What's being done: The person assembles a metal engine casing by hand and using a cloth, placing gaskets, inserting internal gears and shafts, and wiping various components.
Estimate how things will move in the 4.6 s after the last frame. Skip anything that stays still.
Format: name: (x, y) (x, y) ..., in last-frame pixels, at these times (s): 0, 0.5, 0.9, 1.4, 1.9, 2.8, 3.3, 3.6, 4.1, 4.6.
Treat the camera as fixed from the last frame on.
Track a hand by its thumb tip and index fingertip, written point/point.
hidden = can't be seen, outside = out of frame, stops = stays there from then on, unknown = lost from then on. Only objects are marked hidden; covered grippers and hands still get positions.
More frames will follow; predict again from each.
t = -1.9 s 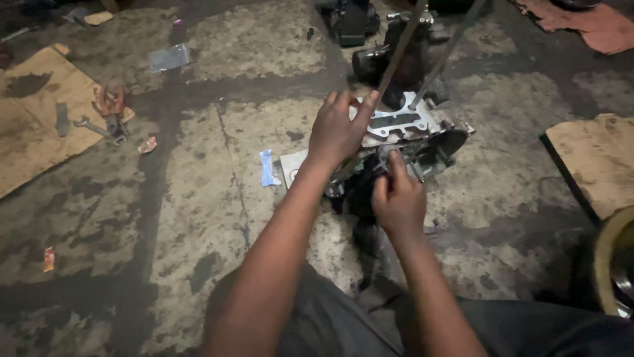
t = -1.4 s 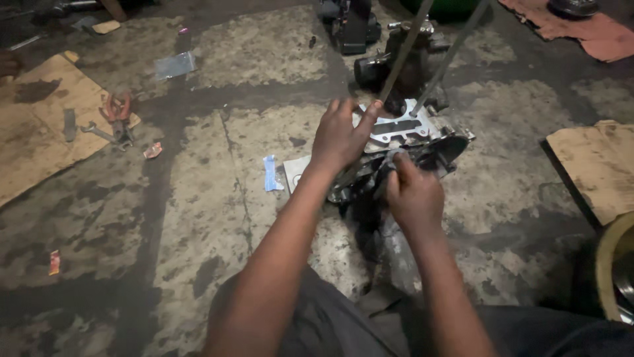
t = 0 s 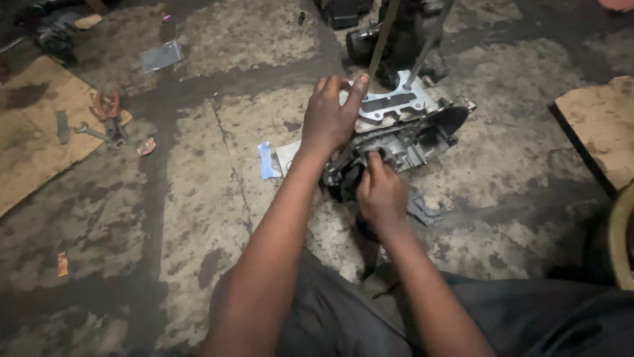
grey cloth rag: (414, 203) (416, 204) (416, 207) (416, 203) (416, 203) (413, 205) (387, 160) (412, 145) (391, 153) (388, 176)
left hand: (364, 81)/(348, 86) (360, 81)/(345, 86) (363, 82)/(347, 89) (366, 85)/(344, 86) (376, 96)/(342, 86) (372, 93)/(341, 82) (371, 87)/(343, 83) stops
right hand: (366, 170)/(367, 153) (364, 173)/(363, 165) (370, 172)/(367, 160) (360, 165)/(357, 160) (364, 166)/(363, 160) (362, 177)/(366, 155) (409, 158)/(409, 162) (414, 149)/(411, 146) (369, 165)/(378, 170) (430, 149)/(423, 150)

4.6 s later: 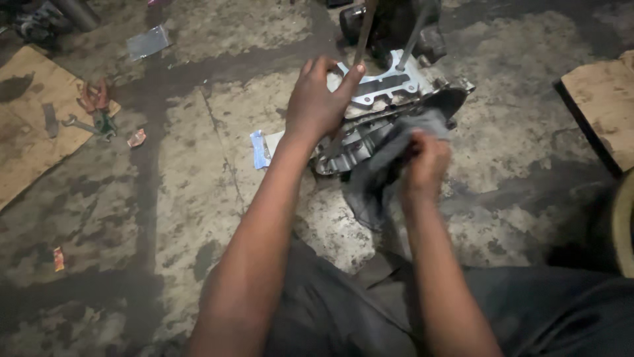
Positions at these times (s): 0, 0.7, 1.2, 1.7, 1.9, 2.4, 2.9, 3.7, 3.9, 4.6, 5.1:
silver engine casing half with two long studs: (384, 117) (384, 116) (384, 114) (383, 109) (381, 109) (384, 110) (385, 111) (383, 109) (384, 108) (376, 101) (375, 110)
grey cloth rag: (384, 164) (444, 149) (412, 131) (391, 177) (383, 174) (393, 184) (392, 187) (391, 185) (401, 191) (361, 190) (491, 119)
left hand: (361, 70)/(334, 67) (357, 63)/(334, 68) (360, 60)/(336, 66) (358, 57)/(334, 63) (356, 58)/(332, 64) (357, 59)/(334, 65) (360, 61)/(334, 65) (360, 62)/(334, 65) (358, 61)/(333, 67) (351, 51)/(327, 59) (352, 54)/(331, 63)
right hand: (428, 135)/(420, 136) (503, 136)/(491, 121) (417, 132)/(403, 136) (350, 161)/(347, 162) (337, 169)/(339, 158) (344, 162)/(350, 162) (344, 154)/(348, 133) (341, 155)/(351, 130) (349, 162)/(353, 130) (385, 148)/(370, 121) (556, 95)/(556, 90)

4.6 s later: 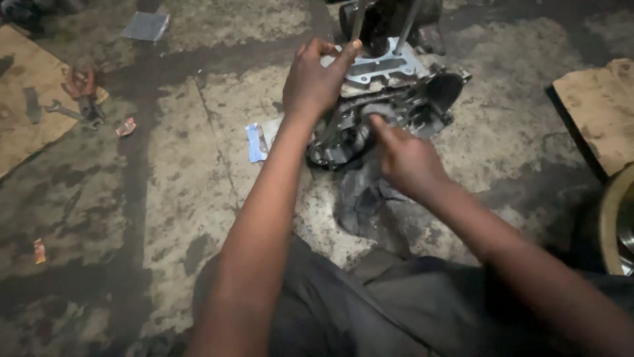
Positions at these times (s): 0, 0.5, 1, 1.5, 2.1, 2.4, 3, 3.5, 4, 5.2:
silver engine casing half with two long studs: (380, 99) (378, 108) (385, 113) (378, 109) (376, 115) (379, 111) (378, 114) stops
grey cloth rag: (362, 188) (492, 123) (449, 139) (417, 167) (417, 175) (389, 163) (391, 165) (394, 154) (432, 168) (391, 192)
left hand: (357, 47)/(332, 55) (358, 50)/(336, 59) (357, 49)/(332, 61) (357, 50)/(331, 59) (361, 56)/(334, 59) (359, 54)/(334, 55) (361, 56)/(335, 57) stops
right hand: (387, 147)/(373, 118) (558, 101)/(558, 95) (499, 94)/(484, 98) (410, 117)/(416, 113) (410, 115)/(405, 120) (408, 122)/(404, 127) (415, 113)/(416, 117) (411, 134)/(410, 133) (378, 147)/(384, 138) (360, 146)/(360, 141)

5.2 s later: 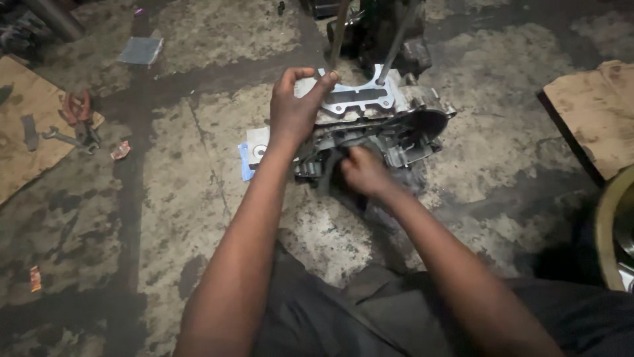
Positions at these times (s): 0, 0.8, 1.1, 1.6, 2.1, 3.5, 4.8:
silver engine casing half with two long studs: (361, 131) (357, 104) (351, 105) (352, 102) (354, 98) (347, 101) (348, 104)
grey cloth rag: (381, 203) (391, 139) (371, 144) (405, 145) (408, 144) (403, 150) (367, 149)
left hand: (334, 76)/(310, 77) (309, 52)/(289, 39) (304, 48)/(282, 50) (316, 52)/(304, 64) (320, 54)/(314, 67) (313, 58)/(304, 72) (316, 60)/(305, 69)
right hand: (347, 158)/(348, 153) (412, 105)/(412, 111) (374, 107)/(379, 111) (359, 121)/(360, 119) (364, 100)/(371, 78) (362, 107)/(365, 96) (391, 92)/(392, 81)

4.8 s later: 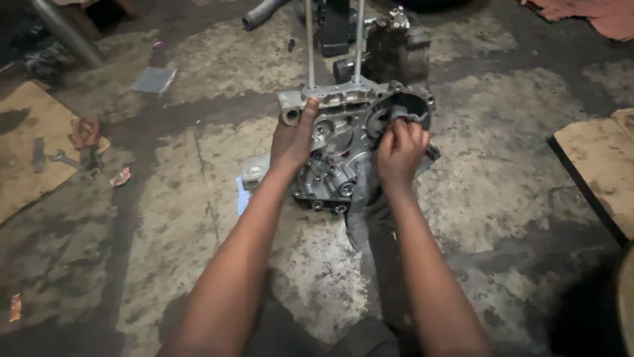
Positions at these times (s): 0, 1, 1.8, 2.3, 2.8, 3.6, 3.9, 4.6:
grey cloth rag: (365, 188) (404, 208) (367, 179) (404, 202) (406, 206) (410, 206) (401, 194) (403, 195)
right hand: (391, 133)/(392, 123) (359, 180)/(352, 164) (380, 142)/(380, 141) (356, 153)/(370, 143) (356, 154)/(369, 152) (369, 144)/(373, 149) (351, 177)/(350, 166) (359, 166)/(354, 158)

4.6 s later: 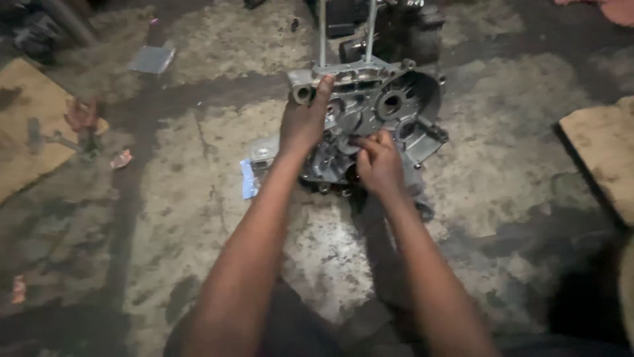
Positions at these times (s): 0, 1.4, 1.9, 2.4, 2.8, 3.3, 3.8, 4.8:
grey cloth rag: (408, 183) (375, 166) (374, 171) (379, 162) (373, 160) (371, 176) (404, 180) (374, 164)
left hand: (328, 80)/(316, 85) (341, 89)/(318, 84) (343, 90)/(323, 90) (340, 93)/(324, 90) (338, 86)/(318, 82) stops
right hand: (364, 152)/(360, 144) (381, 118)/(389, 102) (373, 124)/(385, 101) (397, 105)/(409, 101) (391, 110)/(396, 106) (378, 136)/(380, 123) (365, 145)/(365, 121) (391, 133)/(400, 117)

